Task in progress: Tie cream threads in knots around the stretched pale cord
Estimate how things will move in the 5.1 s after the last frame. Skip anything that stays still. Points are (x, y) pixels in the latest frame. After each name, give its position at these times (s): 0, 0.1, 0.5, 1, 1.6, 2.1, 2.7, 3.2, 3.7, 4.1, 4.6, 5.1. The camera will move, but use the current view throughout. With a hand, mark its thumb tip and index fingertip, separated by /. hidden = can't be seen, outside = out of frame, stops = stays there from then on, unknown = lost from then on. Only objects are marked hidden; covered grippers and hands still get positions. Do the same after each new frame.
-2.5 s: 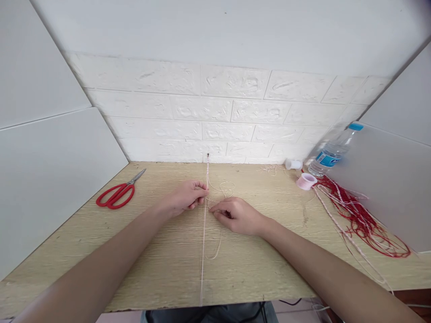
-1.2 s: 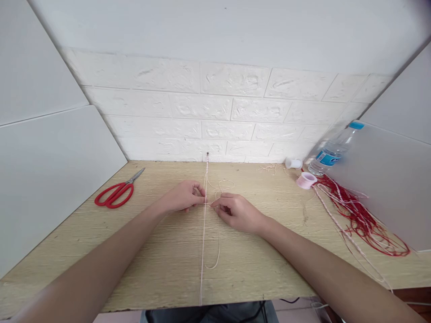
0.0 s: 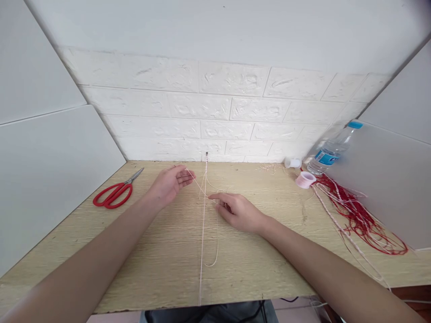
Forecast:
cream thread: (218, 220) (218, 220) (217, 223) (216, 222) (215, 225) (220, 225) (227, 209) (231, 211) (234, 214) (229, 198) (231, 203) (230, 202)
cream thread: (196, 181) (193, 186) (200, 195) (192, 186) (194, 192) (195, 192) (197, 190) (197, 190) (196, 190) (192, 190) (186, 185) (194, 184)
left hand: (188, 168)/(187, 171) (185, 165)/(182, 169) (200, 203)/(186, 206) (192, 169)/(194, 179) (199, 181)/(188, 190) (194, 188)/(184, 197) (196, 189)/(186, 198) (196, 189)/(186, 198) (195, 189)/(185, 198) (189, 184)/(182, 191) (193, 181)/(195, 177) (201, 189)/(203, 176)
right hand: (220, 207)/(209, 198) (220, 206)/(209, 198) (221, 206)/(211, 199) (221, 205)/(211, 198) (213, 213)/(214, 186) (220, 210)/(210, 195) (222, 198)/(221, 198) (227, 202)/(221, 195) (226, 199)/(223, 196) (232, 198)/(235, 202) (227, 195)/(223, 184) (215, 191)/(208, 177)

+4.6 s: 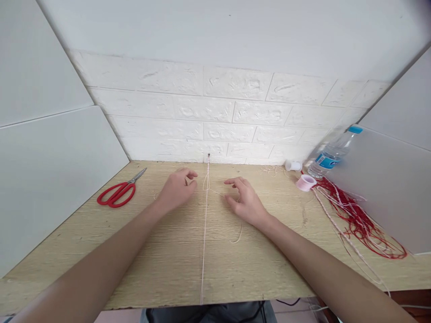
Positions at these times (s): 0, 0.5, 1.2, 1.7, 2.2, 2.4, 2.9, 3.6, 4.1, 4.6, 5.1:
cream thread: (232, 205) (231, 203) (224, 198) (224, 198) (222, 192) (223, 190) (224, 188) (225, 186) (231, 204) (230, 204) (228, 201)
cream thread: (189, 186) (196, 185) (199, 186) (198, 187) (199, 186) (198, 184) (194, 182) (190, 180) (174, 183) stops
left hand: (195, 182)/(197, 178) (203, 190)/(205, 177) (205, 190)/(202, 173) (206, 191)/(204, 175) (203, 187)/(202, 176) (201, 185)/(200, 178) (193, 182)/(194, 178) (188, 179)/(187, 173) (207, 182)/(210, 169) (205, 180)/(206, 173) (204, 178)/(205, 179)
right hand: (229, 196)/(225, 185) (216, 192)/(210, 178) (214, 191)/(215, 192) (215, 191)/(215, 194) (217, 190)/(222, 195) (221, 188)/(224, 193) (222, 187)/(226, 193) (226, 185)/(230, 191) (214, 182)/(210, 170) (211, 181)/(209, 173) (214, 180)/(210, 178)

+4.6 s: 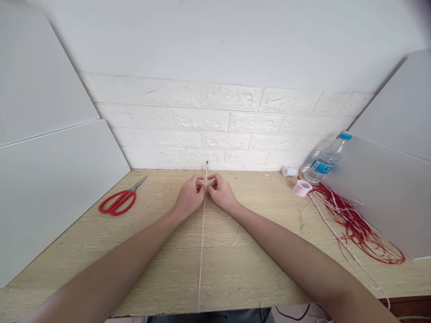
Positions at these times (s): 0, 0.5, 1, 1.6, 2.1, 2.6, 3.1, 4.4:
cream thread: (229, 211) (227, 207) (227, 208) (227, 208) (227, 209) (230, 211) (229, 214) (228, 200)
cream thread: (175, 189) (175, 189) (175, 189) (175, 190) (175, 190) (177, 190) (193, 200) (196, 195)
left hand: (204, 187)/(206, 180) (203, 185)/(204, 186) (201, 184)/(202, 187) (202, 186)/(200, 192) (202, 186)/(200, 193) (206, 186)/(202, 195) (215, 203)/(212, 208) (201, 186)/(194, 198)
right hand: (210, 188)/(208, 180) (213, 187)/(209, 184) (212, 184)/(211, 186) (211, 184)/(213, 189) (211, 185)/(213, 189) (211, 182)/(211, 186) (212, 196)/(214, 199) (221, 192)/(221, 196)

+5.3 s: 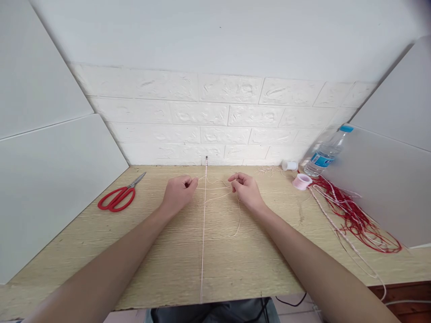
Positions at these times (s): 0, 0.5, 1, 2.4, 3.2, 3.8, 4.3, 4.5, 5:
cream thread: (238, 196) (236, 194) (239, 201) (220, 197) (215, 193) (221, 199) (219, 189) stops
cream thread: (199, 184) (200, 188) (201, 190) (202, 190) (202, 193) (199, 188) (192, 185) (189, 189) (198, 189)
left hand: (197, 180)/(184, 190) (198, 182)/(186, 191) (199, 183)/(187, 192) (201, 191)/(203, 192) (207, 203)/(203, 204) (200, 184)/(198, 188) (184, 170)/(183, 172) (188, 174)/(185, 177) (197, 187)/(195, 184)
right hand: (234, 184)/(229, 182) (235, 186)/(231, 186) (244, 212)/(237, 209) (218, 201)/(214, 199) (214, 203)/(211, 199) (220, 197)/(216, 187) (224, 194)/(219, 189) (225, 193)/(219, 187) (222, 193)/(216, 188)

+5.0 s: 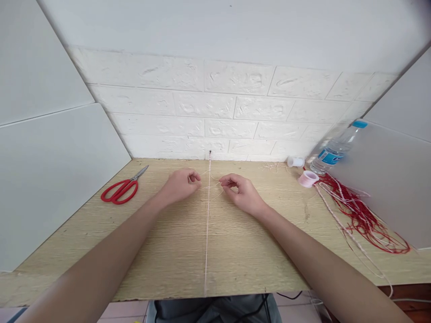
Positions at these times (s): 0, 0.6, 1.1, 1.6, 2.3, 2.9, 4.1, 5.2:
cream thread: (221, 186) (220, 186) (220, 186) (218, 188) (214, 191) (215, 192) (216, 196) (222, 193)
left hand: (200, 181)/(198, 179) (208, 188)/(203, 193) (207, 190)/(203, 195) (203, 181)/(202, 186) (203, 182)/(202, 188) (186, 165)/(180, 169) (189, 167)/(188, 170) (199, 173)/(196, 179)
right hand: (225, 188)/(220, 183) (223, 188)/(219, 181) (223, 188)/(219, 182) (220, 193)/(216, 188) (220, 201)/(212, 198) (220, 200)/(212, 197) (220, 206)/(224, 206) (224, 186)/(227, 190)

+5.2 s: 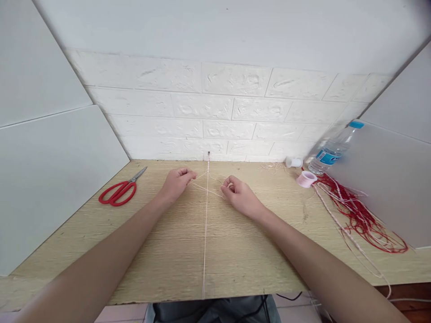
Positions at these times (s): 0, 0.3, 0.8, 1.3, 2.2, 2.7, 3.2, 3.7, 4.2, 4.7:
cream thread: (220, 194) (221, 194) (224, 194) (225, 190) (222, 185) (220, 189) stops
left hand: (197, 175)/(194, 180) (194, 174)/(195, 176) (188, 188)/(196, 182) (195, 183)/(195, 184) (186, 181)/(191, 178) (188, 180)/(194, 178) (197, 174)/(198, 182) (193, 176)/(189, 183) (186, 189)/(179, 195) (193, 184)/(195, 179)
right hand: (223, 187)/(225, 190) (226, 188)/(226, 192) (234, 189)/(235, 193) (234, 187)/(234, 187) (227, 182)/(230, 185) (223, 192)/(225, 192) (221, 196)/(222, 200) (221, 197)/(223, 201) (223, 196)/(225, 201) (223, 192)/(223, 188)

